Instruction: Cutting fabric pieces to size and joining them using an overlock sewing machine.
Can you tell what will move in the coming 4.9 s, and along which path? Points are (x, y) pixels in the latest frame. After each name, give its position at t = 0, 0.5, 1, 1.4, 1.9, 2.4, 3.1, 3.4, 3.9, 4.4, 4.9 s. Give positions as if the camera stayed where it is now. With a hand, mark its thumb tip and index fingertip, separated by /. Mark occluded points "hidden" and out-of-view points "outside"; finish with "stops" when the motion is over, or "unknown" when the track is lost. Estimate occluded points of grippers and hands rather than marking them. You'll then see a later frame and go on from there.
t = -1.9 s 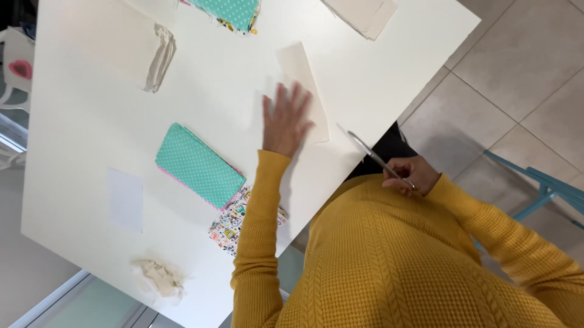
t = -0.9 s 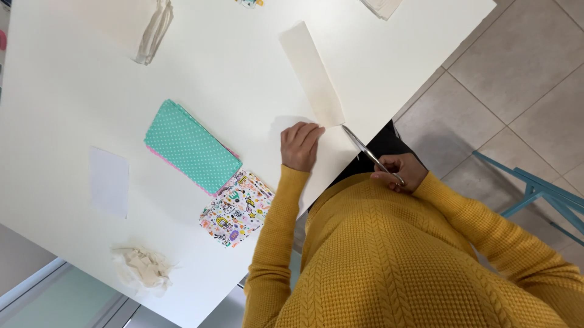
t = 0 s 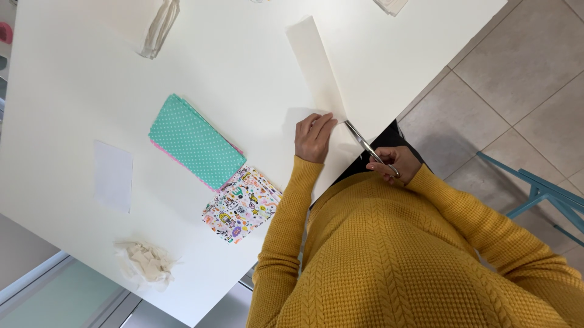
metal scissors: (368, 148) (377, 147) (371, 145) (384, 152) (377, 151) (375, 147) (375, 147) (372, 143) (374, 140) (371, 135) (367, 128)
cream fabric piece: (318, 70) (320, 73) (321, 73) (319, 73) (323, 73) (331, 82) (338, 84) (336, 85) (336, 85) (336, 89) (336, 91)
left hand: (331, 124)/(333, 120) (338, 127)/(334, 122) (334, 104)/(332, 91) (338, 113)/(330, 84) (345, 109)/(332, 81) (354, 117)/(342, 89) (357, 119)/(341, 93) (355, 120)/(340, 94) (356, 122)/(340, 95) stops
right hand: (369, 166)/(375, 169) (378, 172)/(385, 173) (370, 164)/(379, 166) (386, 175)/(393, 176) (389, 167)/(381, 176) (391, 162)/(370, 170) (389, 166)/(373, 172) (384, 158)/(369, 168) (381, 153)/(371, 164) (376, 149)/(371, 159) (372, 138)/(367, 151)

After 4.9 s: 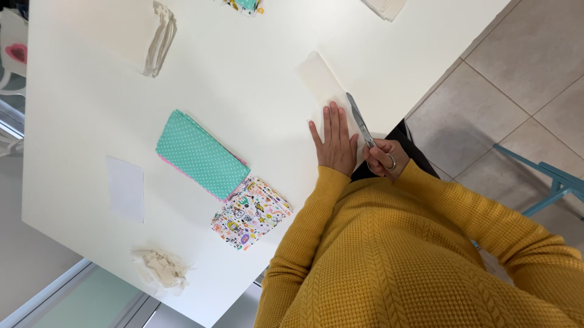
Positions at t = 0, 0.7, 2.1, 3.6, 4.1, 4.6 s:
metal scissors: (367, 136) (364, 124) (345, 96) (355, 55) outside outside
cream fabric piece: (334, 101) (337, 102) (328, 102) (333, 87) outside outside
left hand: (356, 134)/(338, 109) (357, 136)/(339, 110) (333, 100)/(310, 74) (313, 57)/(306, 54) outside (167, 21)/(161, 14)
right hand: (372, 146)/(369, 159) (365, 134)/(366, 147) (350, 107)/(350, 123) (343, 84)/(348, 71) (369, 21)/(387, 9) (458, 4)/(474, 1)

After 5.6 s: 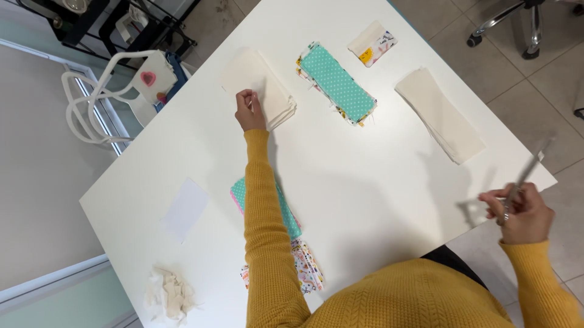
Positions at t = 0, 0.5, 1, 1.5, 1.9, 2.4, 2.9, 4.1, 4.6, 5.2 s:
metal scissors: (517, 187) (392, 145) (429, 177) (458, 222) (468, 205) (468, 200) (465, 193) (449, 228) (406, 238) (426, 280)
cream fabric piece: (255, 88) (394, 177) (415, 203) (418, 218) (419, 213) (419, 212) (416, 208) (412, 198) (409, 200) (416, 195)
left hand: (256, 95)/(256, 94) (362, 155)/(370, 142) (366, 168)/(371, 165) (372, 219)/(374, 209) (372, 206)/(366, 193) (371, 204)/(363, 189) (369, 205)/(358, 189) (388, 210)/(410, 175) (380, 209)/(398, 170) (395, 242)/(402, 193)
right hand: (489, 194)/(502, 195) (379, 177)/(379, 139) (415, 200)/(428, 191) (451, 234)/(456, 226) (449, 223)/(468, 224) (449, 218)/(471, 220) (448, 208)/(468, 207) (435, 246)/(447, 247) (397, 258)/(413, 259) (421, 305)/(430, 304)

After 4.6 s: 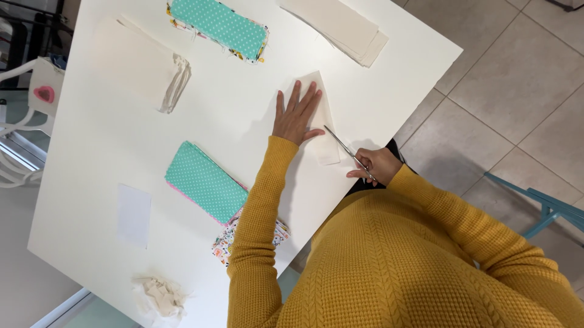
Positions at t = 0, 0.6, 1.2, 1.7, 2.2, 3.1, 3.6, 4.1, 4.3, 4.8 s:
metal scissors: (351, 154) (383, 184) (376, 184) (369, 182) (369, 175) (370, 179) (371, 173) (371, 172) (371, 169) (372, 167)
cream fabric piece: (319, 118) (323, 113) (328, 110) (327, 110) (328, 112) (329, 115) (336, 127) (340, 130) (342, 135) (344, 137)
left hand: (321, 137)/(318, 90) (344, 162)/(331, 113) (348, 147)/(334, 112) (349, 147)/(334, 113) (350, 151)/(337, 114) (353, 155)/(335, 119) (361, 166)/(345, 131) (363, 171)/(344, 135) (364, 174)/(348, 138) (365, 177)/(349, 140)
right hand: (349, 176)/(364, 170) (385, 208)/(394, 204) (382, 204)/(379, 206) (388, 200)/(368, 205) (383, 192)/(366, 199) (382, 198)/(373, 204) (383, 190)/(373, 199) (384, 190)/(371, 198) (383, 185)/(371, 194) (382, 181)/(373, 191)

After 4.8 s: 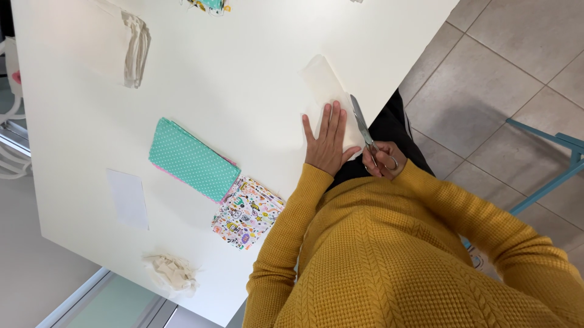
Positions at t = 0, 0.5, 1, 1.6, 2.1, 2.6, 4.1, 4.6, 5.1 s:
metal scissors: (368, 138) (367, 132) (363, 127) (378, 132) (365, 129) (357, 122) (351, 101) (375, 56) (333, 33)
cream fabric piece: (335, 107) (336, 108) (333, 115) (333, 113) (334, 112) (330, 111) (333, 106) (325, 106) (287, 30)
left hand: (361, 148)/(340, 110) (361, 145)/(343, 108) (348, 128)/(327, 95) unknown
right hand: (379, 153)/(370, 163) (369, 150)/(372, 158) (372, 141)/(367, 153) (390, 148)/(384, 159) (374, 144)/(369, 155) (361, 136)/(360, 148) (351, 116)/(358, 125) (355, 88)/(364, 84) (325, 39)/(333, 44)

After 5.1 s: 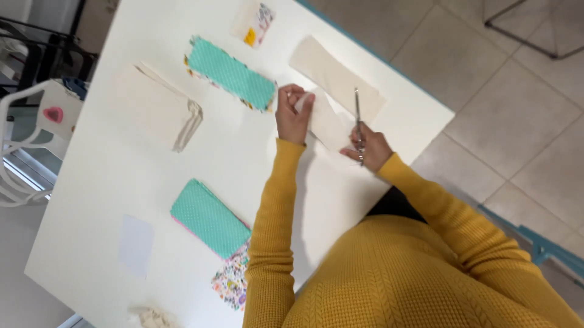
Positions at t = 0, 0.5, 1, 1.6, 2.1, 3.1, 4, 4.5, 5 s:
metal scissors: (359, 129) (390, 82) (426, 105) (418, 108) (422, 108) (307, 146) (348, 200) (413, 178) (413, 147)
cream fabric piece: (328, 123) (332, 83) stops
cream fabric piece: (155, 106) (155, 106) (155, 106) (155, 120) (160, 117) (276, 193) (331, 202) (335, 172) (352, 164)
left hand: (312, 96)/(302, 90) (279, 75)/(273, 69) (204, 126)/(184, 125) (201, 122)/(189, 124) (200, 123)/(197, 123) (259, 166)/(254, 154) (322, 203)/(318, 194) (296, 198)/(291, 192) (318, 179)/(310, 170)
right hand: (353, 133)/(357, 136) (399, 78)/(386, 91) (401, 121)/(415, 123) (390, 127)/(406, 122) (394, 126)/(410, 120) (303, 179)/(293, 144) (348, 196)/(344, 183) (385, 161)/(390, 161) (395, 161)/(407, 154)

